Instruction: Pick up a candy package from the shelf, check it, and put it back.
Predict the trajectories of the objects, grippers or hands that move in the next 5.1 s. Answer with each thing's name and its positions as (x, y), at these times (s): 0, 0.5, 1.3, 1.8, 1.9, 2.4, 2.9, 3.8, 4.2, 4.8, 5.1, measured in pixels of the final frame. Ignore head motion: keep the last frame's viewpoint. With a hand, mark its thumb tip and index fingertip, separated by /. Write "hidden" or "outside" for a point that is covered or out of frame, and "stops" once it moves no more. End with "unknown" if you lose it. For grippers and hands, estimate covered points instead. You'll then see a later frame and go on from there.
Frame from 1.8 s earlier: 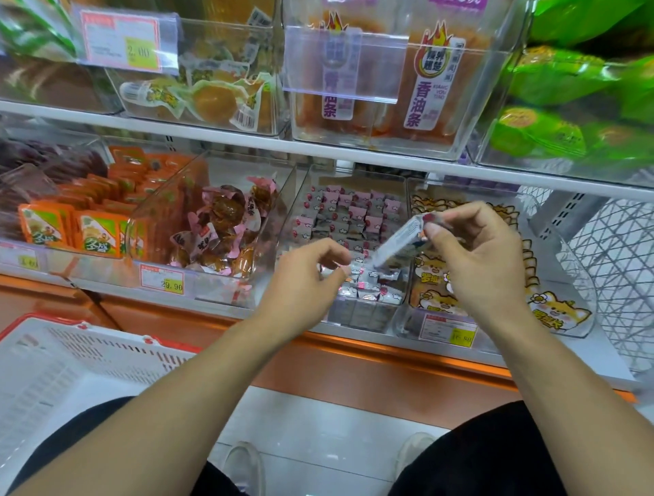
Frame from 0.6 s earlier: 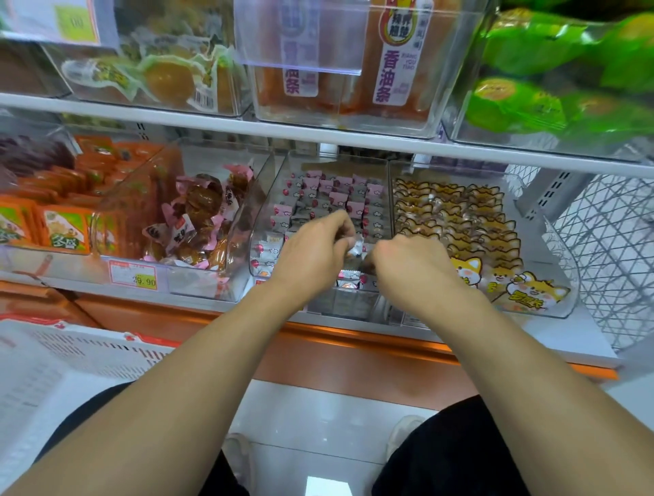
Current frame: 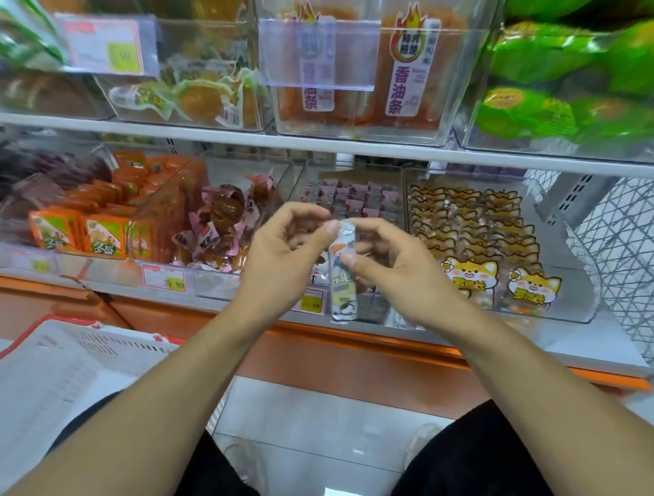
small white and yellow candy packet: (343, 271) (340, 237) (317, 270) (381, 229) (374, 245) (367, 266) hidden hidden hidden hidden hidden
small white and yellow candy packet: hidden hidden hidden hidden hidden (344, 250) (345, 247) (310, 233) (299, 268) (356, 243) (344, 248)
left hand: (335, 226)/(331, 221) (308, 240)/(303, 233) (283, 239)/(299, 231) (330, 251)/(336, 246) (343, 254)/(344, 243) (342, 226)/(344, 230) (318, 215)/(316, 219) (271, 247)/(271, 243) (267, 243)/(284, 231) (318, 249)/(322, 236) (327, 252)/(326, 246)
right hand: (342, 252)/(340, 226) (381, 227)/(376, 227) (338, 308)/(338, 309) (402, 209)/(410, 209) (387, 223)/(394, 222) (377, 257)/(361, 252) (335, 251)/(344, 225) (345, 224)/(338, 224) (320, 309)/(310, 305) (361, 216)/(365, 220) (344, 224)/(345, 224)

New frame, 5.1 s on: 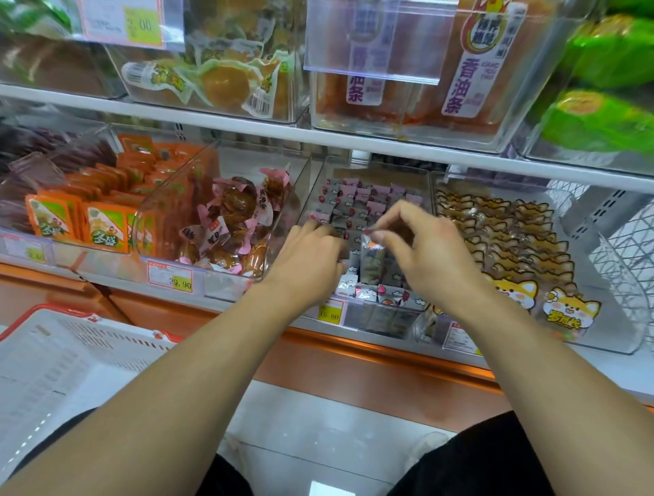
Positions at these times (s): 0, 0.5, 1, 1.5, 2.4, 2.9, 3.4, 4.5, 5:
small white and yellow candy packet: hidden (355, 228) (330, 233) (311, 226) (354, 235) (348, 262) hidden hidden hidden
small white and yellow candy packet: hidden hidden hidden hidden hidden hidden (323, 269) (312, 243) (320, 250)
left hand: (348, 259)/(346, 252) (350, 205)/(353, 207) (302, 249)/(306, 249) (264, 238)/(279, 238) (325, 255)/(329, 243) (326, 255)/(330, 258) (314, 218)/(320, 216) (266, 227)/(267, 229) (302, 271)/(296, 229)
right hand: (373, 231)/(375, 232) (350, 250)/(353, 197) (363, 218)/(352, 217) (354, 222)/(345, 214) (376, 206)/(377, 204) (355, 262)/(343, 263) (313, 243)/(310, 215) (346, 216)/(341, 234) (331, 266)/(322, 243)

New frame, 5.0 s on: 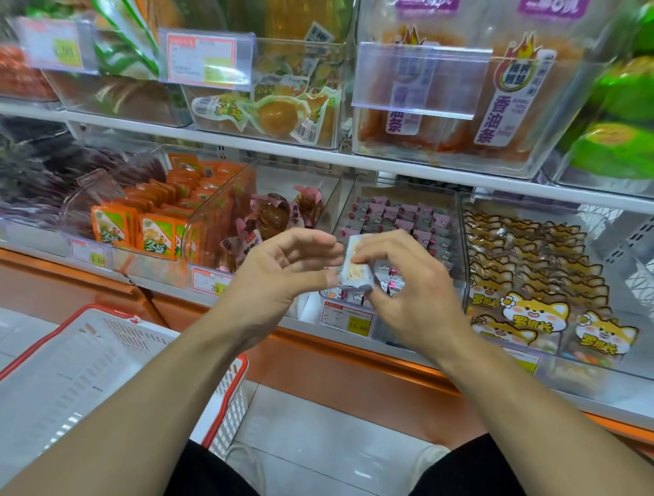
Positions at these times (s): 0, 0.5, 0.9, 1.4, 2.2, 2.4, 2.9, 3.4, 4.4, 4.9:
small white and yellow candy packet: (357, 264) (363, 252) (371, 248) (360, 274) hidden hidden hidden hidden hidden hidden
small white and yellow candy packet: hidden hidden hidden hidden (334, 283) (348, 255) (330, 250) (341, 251) (357, 250) (344, 258)
left hand: (341, 282)/(335, 243) (326, 267)/(322, 249) (321, 261)/(321, 250) (337, 265)/(340, 251) (327, 239)/(331, 233) (332, 266)/(331, 267) (292, 251)/(297, 249) (297, 258)/(300, 257) (320, 255)/(325, 266) (336, 285)/(335, 253)
right hand: (364, 279)/(358, 257) (371, 256)/(376, 240) (394, 235)/(400, 231) (354, 277)/(356, 270) (331, 265)/(324, 241) (358, 246)/(358, 240) (370, 248)/(363, 248) (385, 242)/(379, 241) (388, 238)/(393, 240) (356, 236)/(353, 235)

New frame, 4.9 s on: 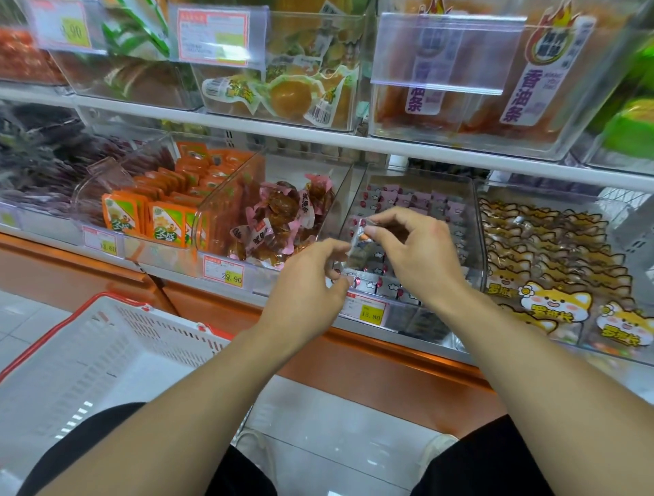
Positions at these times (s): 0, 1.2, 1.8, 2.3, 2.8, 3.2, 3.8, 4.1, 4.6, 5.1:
small white and yellow candy packet: hidden (352, 234) (365, 245) (363, 230) (361, 287) (363, 247) (358, 269) (350, 267) (375, 214) (361, 234)
left hand: (349, 274)/(348, 241) (322, 232)/(348, 245) (350, 263)/(344, 241) (319, 230)/(334, 233) (338, 234)/(342, 255) (333, 252)/(338, 253) (326, 237)/(323, 224) (330, 236)/(334, 260) (356, 278)/(354, 250) (360, 275)/(353, 249)
right hand: (370, 223)/(367, 222) (356, 250)/(351, 243) (407, 222)/(395, 224) (410, 225)/(399, 226) (364, 271)/(361, 244) (385, 256)/(389, 230) (389, 282)/(390, 291) (386, 266)/(384, 256) (392, 199)/(401, 207) (368, 210)/(381, 213)

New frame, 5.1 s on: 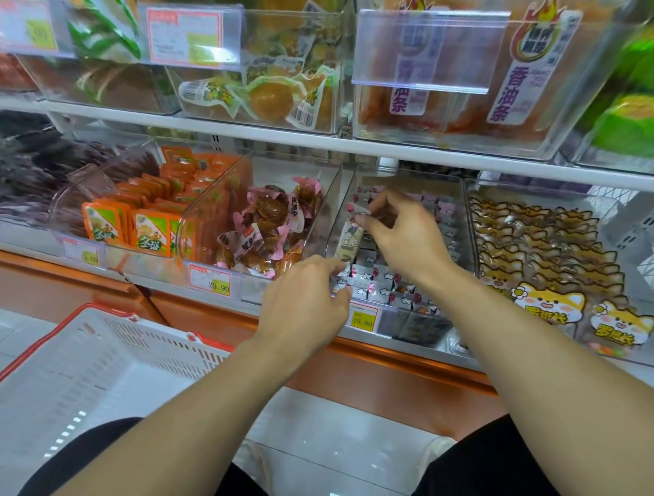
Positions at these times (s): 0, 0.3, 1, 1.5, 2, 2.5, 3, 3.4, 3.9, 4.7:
small white and yellow candy packet: (349, 238) (353, 231) (371, 215) (350, 233) (371, 217) (358, 223) (355, 226) (341, 249) (353, 251) hidden
left hand: (349, 281)/(342, 254) (365, 277)/(353, 244) (384, 316)/(360, 255) (384, 321)/(361, 254) (390, 296)/(355, 263) (402, 289)/(359, 267) (391, 290)/(359, 265) (382, 311)/(361, 264) (391, 311)/(356, 244) (363, 264)/(352, 239)
right hand: (356, 213)/(369, 216) (362, 216)/(368, 220) (394, 191)/(399, 194) (361, 213)/(364, 215) (398, 188)/(403, 191) (377, 193)/(388, 196) (378, 200)/(378, 201) (345, 242)/(350, 241) (360, 257)/(350, 257) (422, 212)/(421, 208)

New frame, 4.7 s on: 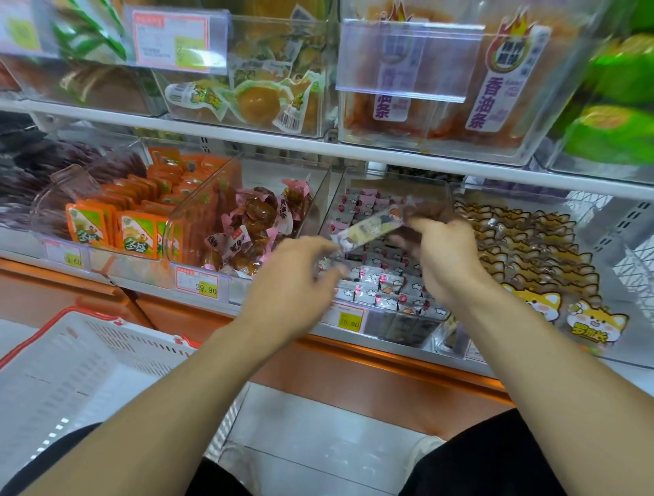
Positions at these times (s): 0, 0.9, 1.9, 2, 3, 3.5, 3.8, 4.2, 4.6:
small white and yellow candy packet: (368, 229) (316, 242) (327, 257) (328, 266) (369, 236) (361, 245) (352, 263) hidden hidden
small white and yellow candy packet: hidden hidden hidden hidden hidden hidden hidden (373, 256) (377, 242)
left hand: (349, 266)/(339, 241) (262, 235)/(276, 240) (281, 257)/(282, 278) (280, 260)/(288, 281) (380, 288)/(354, 254) (385, 311)/(353, 270) (383, 319)/(352, 272) (392, 317)/(371, 259) (385, 331)/(365, 263)
right hand: (407, 214)/(406, 211) (359, 252)/(359, 248) (356, 243)/(351, 256) (360, 246)/(362, 265) (387, 211)/(386, 212) (371, 228)/(372, 227) (363, 259)/(350, 258) (372, 250)/(372, 246) (390, 222)/(385, 223)

